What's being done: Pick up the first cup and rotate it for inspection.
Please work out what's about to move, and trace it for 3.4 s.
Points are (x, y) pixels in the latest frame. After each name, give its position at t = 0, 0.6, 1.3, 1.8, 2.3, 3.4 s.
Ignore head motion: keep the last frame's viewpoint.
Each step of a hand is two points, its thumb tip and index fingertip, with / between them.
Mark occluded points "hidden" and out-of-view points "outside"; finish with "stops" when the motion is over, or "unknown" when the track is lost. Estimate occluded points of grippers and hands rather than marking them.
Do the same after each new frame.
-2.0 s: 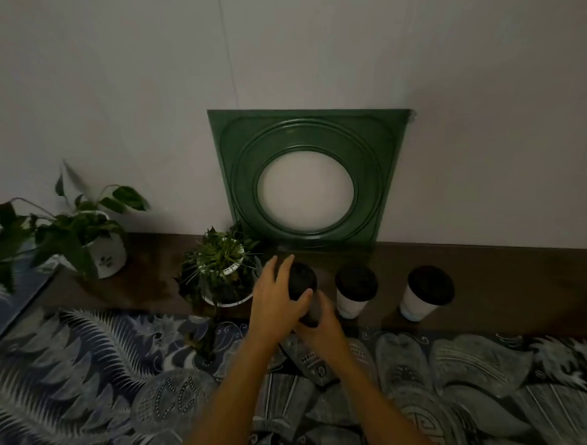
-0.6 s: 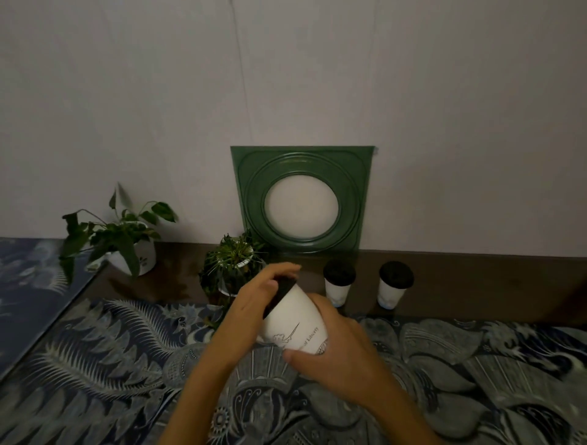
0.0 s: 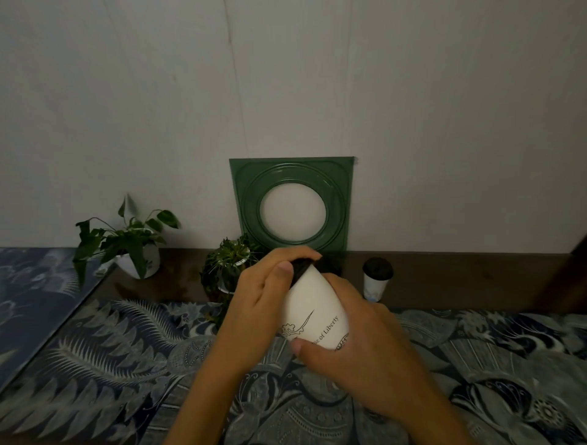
white paper cup with black lid: (316, 317) (319, 328) (316, 315) (314, 311) (312, 312) (321, 247)
left hand: (284, 257)/(316, 252) (294, 264)/(323, 251) (279, 236)/(299, 230) (276, 238)/(301, 232) (257, 226)/(290, 225) (257, 155)/(298, 158)
right hand: (290, 348)/(306, 279) (292, 357)/(306, 284) (291, 363)/(318, 265) (292, 350)/(323, 260) (314, 324)/(315, 273) (328, 282)/(331, 212)

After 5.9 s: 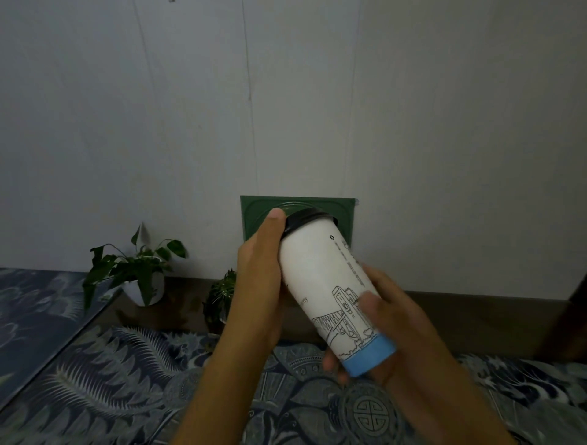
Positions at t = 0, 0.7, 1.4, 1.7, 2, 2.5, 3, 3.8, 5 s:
white paper cup with black lid: (334, 290) (334, 291) (342, 290) (341, 290) (339, 295) (342, 293) (341, 292) (353, 299) (379, 260)
left hand: (283, 209)/(307, 221) (278, 207)/(308, 220) (285, 209)/(317, 215) (289, 212)/(320, 215) (287, 212)/(319, 211) (295, 207)/(310, 239) (299, 214)/(323, 229) (287, 235)/(315, 211) (322, 282)/(330, 258)
right hand: (346, 291)/(333, 267) (347, 296)/(319, 275) (358, 324)/(321, 283) (346, 318)/(357, 248) (354, 324)/(350, 256) (312, 334)/(354, 245) (343, 317)/(355, 255) (384, 301)/(375, 258) (386, 224)/(402, 201)

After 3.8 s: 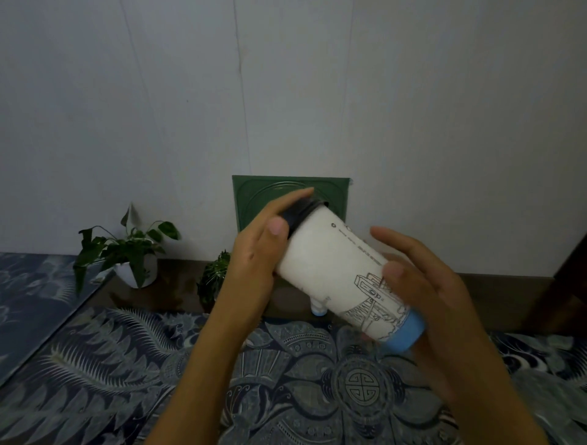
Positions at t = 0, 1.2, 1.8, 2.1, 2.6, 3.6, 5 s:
white paper cup with black lid: (347, 273) (373, 235) (374, 237) (372, 242) (372, 236) (382, 233) (382, 246)
left hand: (278, 207)/(308, 184) (315, 257)/(324, 234) (305, 244)/(340, 240) (305, 246)/(341, 243) (312, 254)/(323, 237) (323, 260)/(333, 235) (331, 263)/(338, 246)
right hand: (378, 275)/(370, 232) (381, 195)/(398, 174) (377, 210)/(379, 187) (372, 213)/(376, 187) (378, 208)/(385, 187) (386, 207)/(394, 182) (398, 214)/(400, 181)

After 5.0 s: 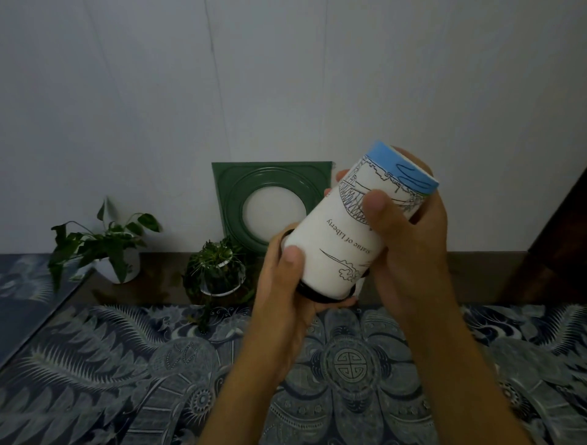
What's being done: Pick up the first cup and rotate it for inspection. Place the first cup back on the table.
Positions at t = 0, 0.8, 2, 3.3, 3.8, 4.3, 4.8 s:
white paper cup with black lid: (358, 224) (358, 221) (357, 224) (314, 225) (313, 263) (277, 326) (219, 427)
left hand: (306, 243)/(317, 227) (299, 230)/(329, 230) (336, 256)/(317, 221) (280, 244)/(283, 222) (276, 268)/(288, 245) (252, 320)/(262, 312) (198, 421)/(210, 418)
right hand: (370, 187)/(375, 156) (369, 187)/(368, 159) (376, 185)/(385, 153) (321, 272)/(332, 217) (342, 278)/(340, 237) (303, 316)/(295, 304) (245, 403)/(241, 404)

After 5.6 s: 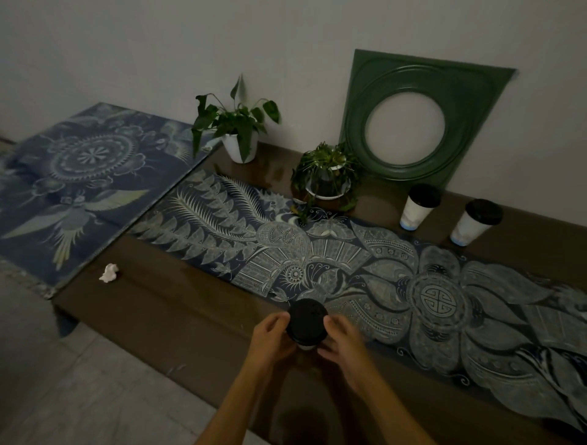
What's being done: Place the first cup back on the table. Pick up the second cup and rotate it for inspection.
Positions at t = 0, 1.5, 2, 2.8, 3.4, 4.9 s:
white paper cup with black lid: (307, 326) (343, 318) stops
white paper cup with black lid: (419, 207) (419, 207) (419, 207) (426, 205) (418, 206) (497, 218)
left hand: (287, 316)/(295, 319) (372, 249)/(355, 217) (421, 222)/(410, 189) (439, 208)/(437, 183) (427, 208)/(424, 187) (482, 160)/(510, 170)
right hand: (323, 318)/(319, 318) (397, 249)/(423, 218) (438, 223)/(466, 202) (412, 222)/(433, 212) (408, 220)/(420, 207) (482, 236)/(507, 188)

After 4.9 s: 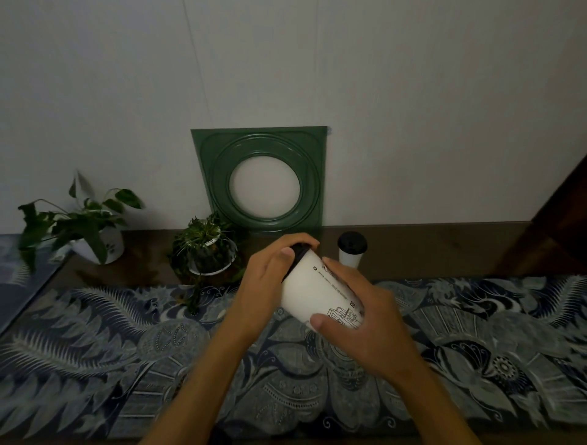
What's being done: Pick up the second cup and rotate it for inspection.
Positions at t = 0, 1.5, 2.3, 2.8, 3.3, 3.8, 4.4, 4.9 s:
white paper cup with black lid: (321, 294) (311, 304) (320, 303) (321, 314) (314, 309) (319, 309) (319, 305) (317, 296)
left hand: (288, 243)/(317, 243) (276, 229)/(297, 224) (276, 218)/(307, 225) (268, 220)/(305, 221) (271, 220)/(300, 231) (268, 220)/(297, 231) (261, 223)/(295, 220) (272, 220)/(295, 223)
right hand: (312, 319)/(323, 257) (302, 323)/(322, 254) (299, 332)/(327, 254) (328, 304)/(306, 289) (304, 330)/(321, 265) (344, 298)/(305, 292) (336, 300)/(319, 288) (296, 342)/(331, 254)

